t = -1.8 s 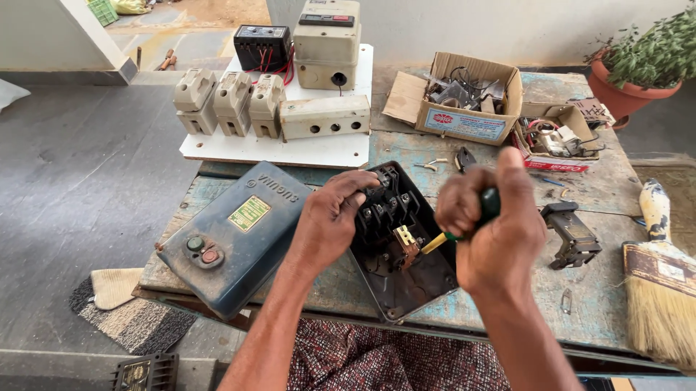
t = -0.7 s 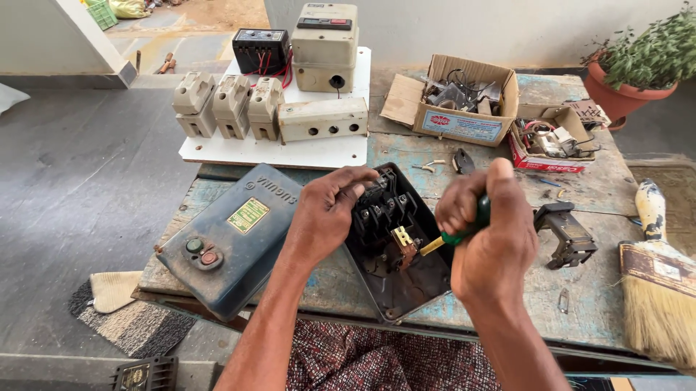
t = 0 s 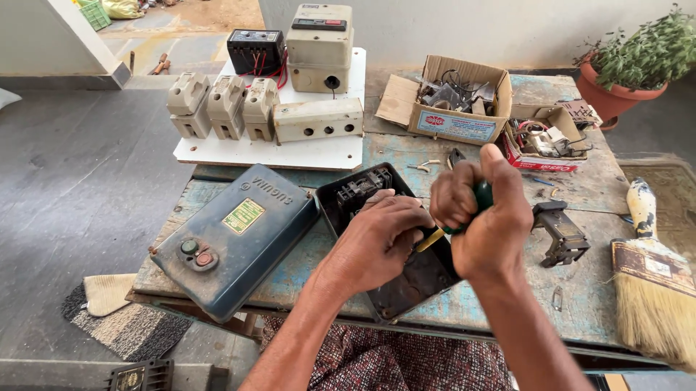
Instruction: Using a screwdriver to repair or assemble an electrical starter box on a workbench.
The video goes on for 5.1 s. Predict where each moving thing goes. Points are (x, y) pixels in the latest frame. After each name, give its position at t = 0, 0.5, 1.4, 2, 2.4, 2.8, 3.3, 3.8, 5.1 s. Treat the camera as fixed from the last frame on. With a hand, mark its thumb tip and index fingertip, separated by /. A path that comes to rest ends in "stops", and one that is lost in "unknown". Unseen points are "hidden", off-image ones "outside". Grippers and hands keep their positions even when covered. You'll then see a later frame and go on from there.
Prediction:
green-handled screwdriver: (470, 209) (467, 218) (458, 216) (460, 210) (459, 205) (482, 204) (477, 205) (470, 210) (495, 201)
left hand: (414, 235)/(428, 224) (431, 247)/(432, 239) (429, 249)/(432, 240) (440, 234)/(443, 226) (441, 235)/(440, 235) (445, 245)/(447, 240) (445, 248)/(443, 243) (448, 252)/(446, 237) (450, 248)/(442, 243)
right hand: (500, 152)/(476, 211) (512, 162)/(478, 206) (515, 155)/(462, 201) (511, 164)/(466, 192) (505, 152)/(459, 184) (515, 158)/(482, 224) (502, 157)/(474, 218) (507, 166)/(467, 198) (531, 143)/(495, 219)

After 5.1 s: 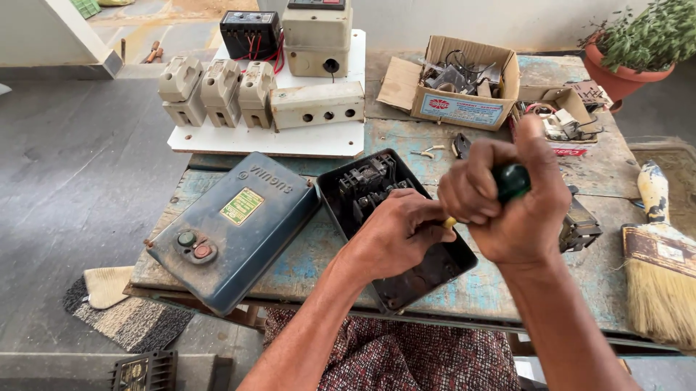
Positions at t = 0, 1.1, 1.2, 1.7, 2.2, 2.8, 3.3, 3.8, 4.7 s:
green-handled screwdriver: (502, 188) (471, 193) (462, 195) (477, 193) (463, 140) (400, 174) (392, 175) (382, 178) (373, 175)
open black starter box base: (396, 230) (389, 229) (389, 228) (385, 223) (382, 227) stops
left hand: (452, 238)/(444, 232) (377, 201)/(391, 188) (374, 199)/(387, 185) (359, 186)/(368, 175) (374, 203)/(378, 194) (394, 225)/(394, 208) (393, 224)/(395, 208) (395, 231)/(392, 212) (398, 225)/(396, 211)
right hand: (542, 125)/(502, 206) (512, 144)/(470, 203) (517, 140)/(470, 183) (518, 134)/(479, 212) (499, 70)/(464, 158) (439, 113)/(415, 158) (423, 121)/(411, 158) (405, 116)/(387, 159) (400, 114)/(389, 183)

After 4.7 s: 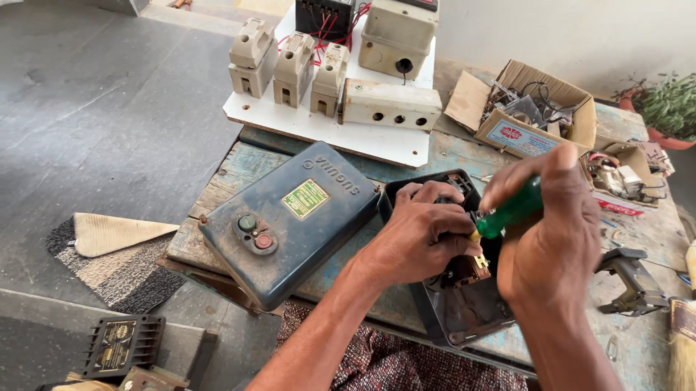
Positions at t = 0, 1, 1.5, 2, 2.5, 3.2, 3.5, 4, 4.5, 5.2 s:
green-handled screwdriver: (507, 214) (511, 219) (532, 206) (538, 206) (523, 215) (530, 205) (524, 206) (520, 213) stops
left hand: (478, 260)/(475, 243) (481, 253)/(483, 236) (483, 256)/(485, 236) (486, 257)/(490, 235) (484, 255)/(490, 238) (430, 203)/(441, 192) (418, 228)/(416, 174) (415, 231)/(418, 192) (415, 238)/(406, 207) (418, 240)/(392, 207)
right hand: (572, 157)/(520, 226) (574, 153)/(543, 189) (555, 144)/(534, 228) (583, 161)/(544, 214) (582, 159)/(526, 199) (561, 152)/(541, 214) (602, 134)/(543, 179) (576, 153)/(531, 203) (579, 158)/(533, 225) (592, 137)/(530, 197)

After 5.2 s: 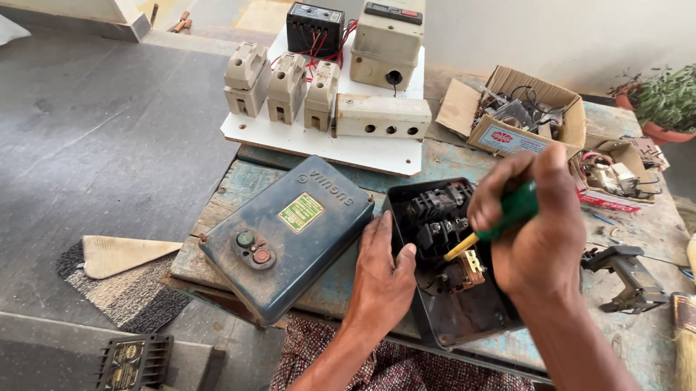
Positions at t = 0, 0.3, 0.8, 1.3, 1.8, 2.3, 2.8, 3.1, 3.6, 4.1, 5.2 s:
green-handled screwdriver: (502, 217) (502, 210) (495, 203) (489, 213) (532, 199) (589, 173) (586, 181) (595, 186) (606, 193) (593, 195) (553, 204)
open black starter box base: (455, 263) (460, 264) (457, 263) (459, 263) (463, 263) (467, 256) (483, 240) (481, 237) (470, 243) (460, 243) (467, 240)
left hand: (410, 245)/(384, 214) (412, 242)/(390, 206) (473, 245)/(473, 232) (474, 250)/(481, 247) (488, 250)/(490, 239) (525, 227)/(526, 220) (513, 232)/(522, 219) (494, 246)/(507, 189) (471, 253)/(512, 224) (483, 259)/(499, 243) (499, 246)/(497, 238)
right hand: (558, 140)/(507, 199) (543, 150)/(499, 220) (533, 141)/(493, 189) (542, 137)/(492, 190) (597, 120)/(521, 195) (665, 93)/(577, 153) (613, 129)/(571, 173) (636, 131)/(588, 170) (647, 146)/(594, 183) (634, 153)/(577, 189) (571, 160)/(536, 199)

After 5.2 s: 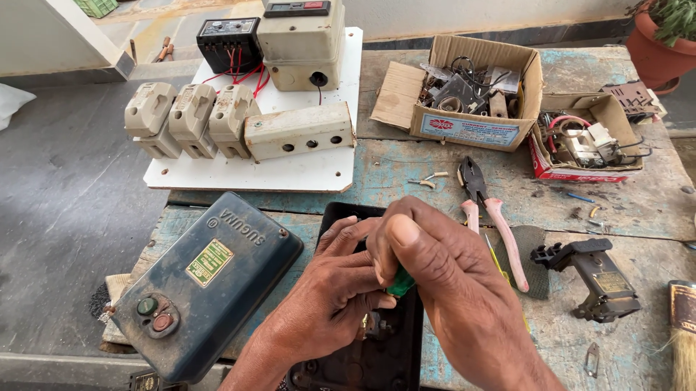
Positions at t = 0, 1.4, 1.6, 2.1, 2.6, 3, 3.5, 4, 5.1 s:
green-handled screwdriver: (400, 280) (390, 283) (388, 284) (388, 288) (381, 294) (371, 300) (375, 295) (369, 289) (383, 298)
open black starter box base: (362, 301) (363, 301) (363, 302) (361, 301) (363, 311) (364, 313) (361, 320) stops
left hand: (400, 303)/(400, 290) (393, 301)/(402, 287) (391, 300)/(409, 276) (400, 305)/(403, 281) (391, 302)/(391, 297) (384, 301)/(390, 297) (394, 304)/(397, 293) (385, 308)/(389, 292) (399, 316)/(401, 301)
right hand: (411, 221)/(391, 269) (390, 228)/(375, 262) (388, 232)/(371, 262) (393, 241)/(383, 274) (375, 230)/(383, 282) (374, 230)/(363, 274) (397, 224)/(375, 281) (383, 233)/(365, 294) (411, 243)/(368, 283)

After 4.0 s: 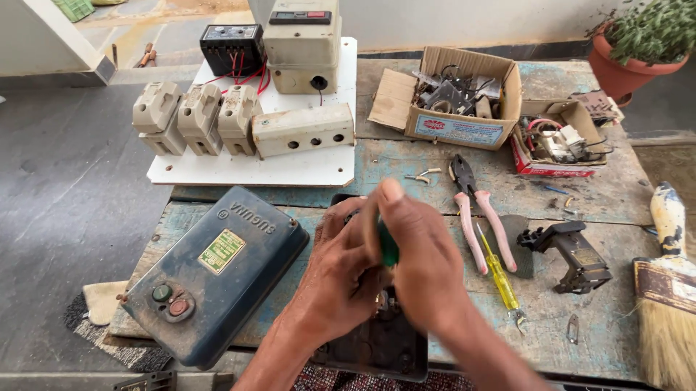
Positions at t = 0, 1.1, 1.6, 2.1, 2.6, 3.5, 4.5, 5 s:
green-handled screwdriver: (387, 245) (400, 251) (397, 249) (389, 254) (398, 244) (403, 259) (404, 247) (409, 251)
left hand: (392, 275)/(397, 260) (405, 281)/(408, 267) (410, 276)/(407, 263) (397, 271)/(406, 253) (401, 278)/(401, 257) (412, 285)/(413, 263) (417, 287)/(416, 266) (407, 296)/(410, 266)
right hand: (402, 194)/(381, 255) (425, 201)/(385, 243) (425, 186)/(390, 234) (420, 197)/(390, 239) (421, 173)/(397, 230) (415, 192)/(396, 253) (404, 185)/(405, 262) (422, 192)/(406, 263)

